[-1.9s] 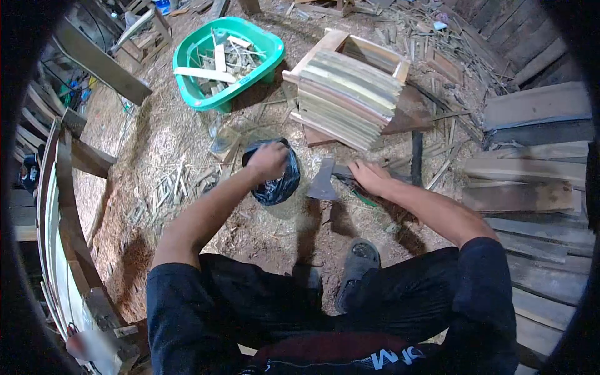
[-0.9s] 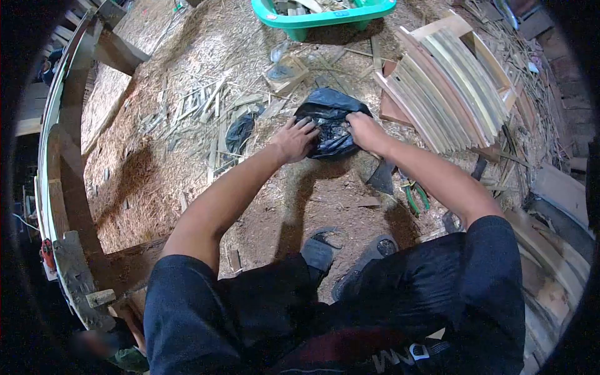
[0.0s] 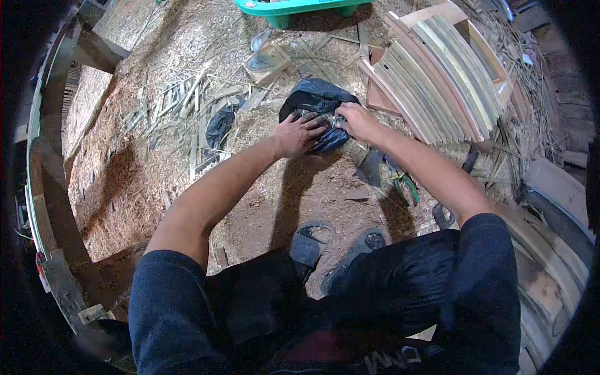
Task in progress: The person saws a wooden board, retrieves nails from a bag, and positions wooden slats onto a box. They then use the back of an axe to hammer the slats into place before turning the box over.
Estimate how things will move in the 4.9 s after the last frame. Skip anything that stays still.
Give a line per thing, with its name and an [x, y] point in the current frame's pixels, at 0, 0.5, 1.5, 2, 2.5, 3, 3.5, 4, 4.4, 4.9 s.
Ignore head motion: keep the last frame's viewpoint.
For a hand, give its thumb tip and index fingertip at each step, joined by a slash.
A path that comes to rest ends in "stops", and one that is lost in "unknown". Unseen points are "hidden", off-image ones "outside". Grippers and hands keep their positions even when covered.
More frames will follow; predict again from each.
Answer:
left hand: [311, 146]/[327, 127] [306, 147]/[326, 129] [318, 119]/[323, 101] [315, 119]/[325, 108] [313, 123]/[322, 109] [312, 125]/[326, 108] [314, 130]/[326, 111] [307, 149]/[328, 133] [299, 160]/[317, 144] [302, 159]/[318, 145]
right hand: [339, 124]/[338, 115] [339, 106]/[340, 105] [346, 112]/[342, 100] [344, 115]/[344, 105] [342, 120]/[336, 109] [351, 119]/[342, 114] [341, 131]/[339, 115] [341, 125]/[342, 112] [346, 125]/[344, 118] [354, 133]/[350, 126]

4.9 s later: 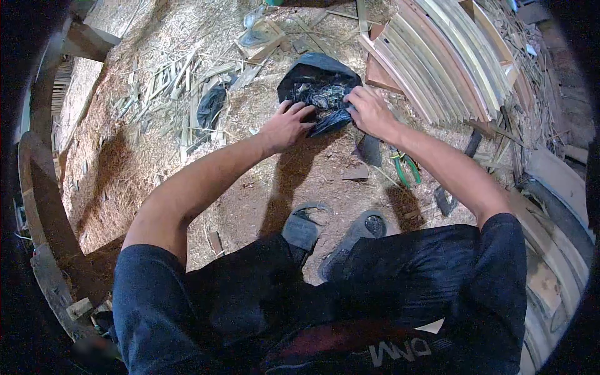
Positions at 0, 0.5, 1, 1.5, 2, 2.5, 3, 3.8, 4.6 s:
small metal nail: hidden hidden hidden hidden [320, 97] [336, 94] [349, 89] [344, 85] hidden
left hand: [297, 137]/[314, 122] [293, 141]/[313, 126] [291, 144]/[312, 129] [292, 143]/[313, 128] [311, 105]/[310, 103] [334, 91]/[336, 96] [344, 88]/[342, 94] [343, 83]/[347, 86] [301, 145]/[323, 125]
right hand: [353, 109]/[349, 101] [334, 123]/[329, 109] [334, 124]/[332, 109] [332, 120]/[325, 114] [329, 98]/[328, 97] [343, 99]/[342, 93] [368, 96]/[364, 85] [367, 100]/[365, 100] [332, 122]/[323, 113]

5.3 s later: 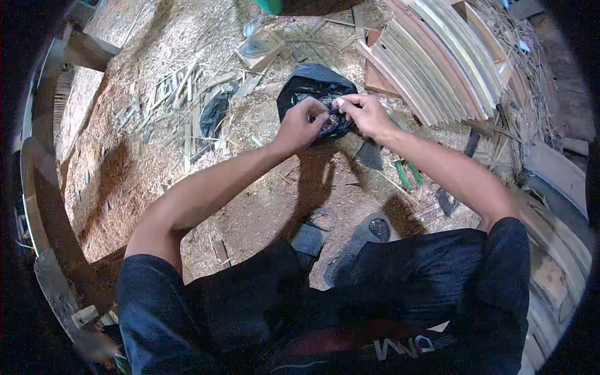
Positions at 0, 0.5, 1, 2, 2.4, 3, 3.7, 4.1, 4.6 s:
axe: [371, 154] [371, 154] [408, 146] [570, 174] [562, 206] [543, 146] [523, 114] [530, 120] [525, 118]
small metal nail: [337, 102] [388, 113] hidden hidden hidden hidden hidden hidden hidden
left hand: [328, 118]/[324, 111] [366, 121]/[361, 118] [383, 139]/[377, 134] [445, 4]/outside [517, 66]/[513, 61] [509, 78]/[504, 71] [513, 80]/[508, 80] stops
right hand: [337, 102]/[333, 104] [388, 114]/[388, 117] [400, 152]/[411, 133] [525, 137]/[528, 126] [545, 174]/[538, 173] [518, 113]/[515, 119] [502, 83]/[497, 85] [509, 85]/[503, 89] [504, 83]/[498, 86]

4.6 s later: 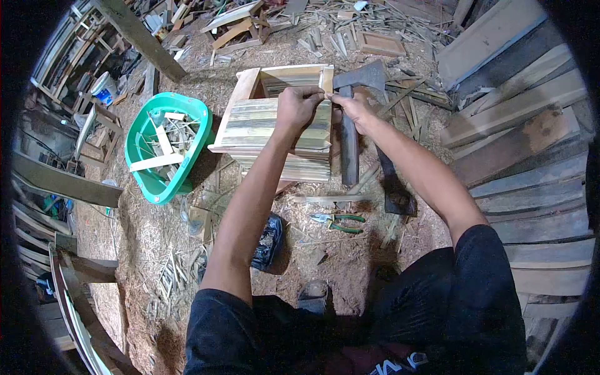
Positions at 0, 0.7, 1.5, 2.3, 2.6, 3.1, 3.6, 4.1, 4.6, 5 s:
axe: [349, 108] [348, 108] [361, 85] [355, 82] [352, 92] [352, 84] [349, 77] [354, 91] [350, 95] [352, 89]
left hand: [322, 95]/[320, 92] [323, 96]/[320, 91] [323, 100]/[320, 96] [322, 100]/[322, 96] [322, 99]/[320, 95] [321, 97]/[314, 96] [323, 99]/[317, 96] [314, 102]/[315, 96] [315, 107]/[315, 99] [318, 106]/[316, 98]
right hand: [327, 96]/[329, 101] [328, 95]/[330, 101] [341, 78]/[344, 83] [333, 78]/[343, 80] [333, 90]/[345, 91] [330, 80]/[343, 82] [326, 71]/[339, 70] [334, 84]/[345, 84] stops

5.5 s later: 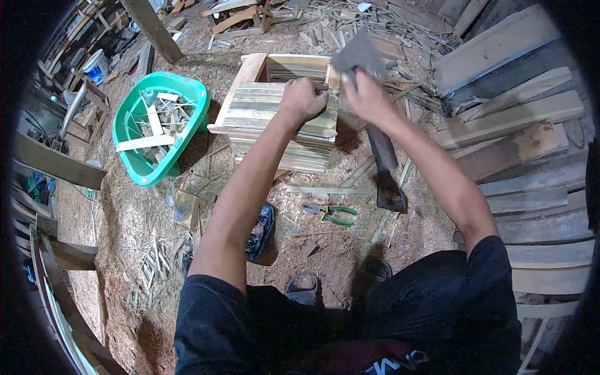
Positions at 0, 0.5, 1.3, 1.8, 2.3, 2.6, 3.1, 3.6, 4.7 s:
axe: [362, 88] [358, 100] [367, 71] [364, 69] [363, 67] [365, 99] [380, 195] [365, 195] [365, 195]
slatted wooden box: [277, 111] [277, 111] [277, 111] [277, 111] [277, 111] [277, 111] [286, 116] [301, 123] [325, 127]
left hand: [326, 94]/[322, 92] [318, 96]/[319, 90] [321, 94]/[319, 90] [316, 97]/[305, 67] [314, 93]/[299, 62] [319, 92]/[311, 69] [328, 103]/[322, 97] [333, 135]/[342, 114] [276, 117]/[282, 129]
right hand: [343, 81]/[350, 83] [341, 89]/[349, 90] [350, 60]/[355, 63] [348, 48]/[350, 50] [344, 51]/[347, 55] [345, 86]/[352, 89] [359, 185]/[369, 184] [381, 85]/[390, 76] [384, 108]/[388, 113]

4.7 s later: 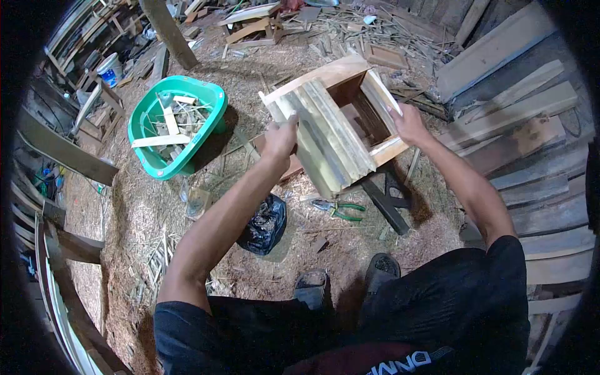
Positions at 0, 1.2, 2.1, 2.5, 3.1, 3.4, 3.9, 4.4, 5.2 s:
slatted wooden box: [336, 124] [316, 91] stops
small metal nail: hidden hidden hidden hidden [315, 132] [315, 134] [319, 132] [324, 124] [315, 119]
left hand: [293, 112]/[297, 125] [274, 92]/[267, 85] [270, 91]/[271, 99] [270, 93]/[271, 99] [269, 97]/[270, 101] stops
right hand: [388, 107]/[393, 112] [336, 130]/[346, 122] [334, 134]/[344, 115] [324, 124]/[327, 109] [323, 132]/[320, 127] [322, 134]/[321, 128] [323, 128]/[325, 124] [328, 127]/[330, 119] [320, 113]/[314, 119]

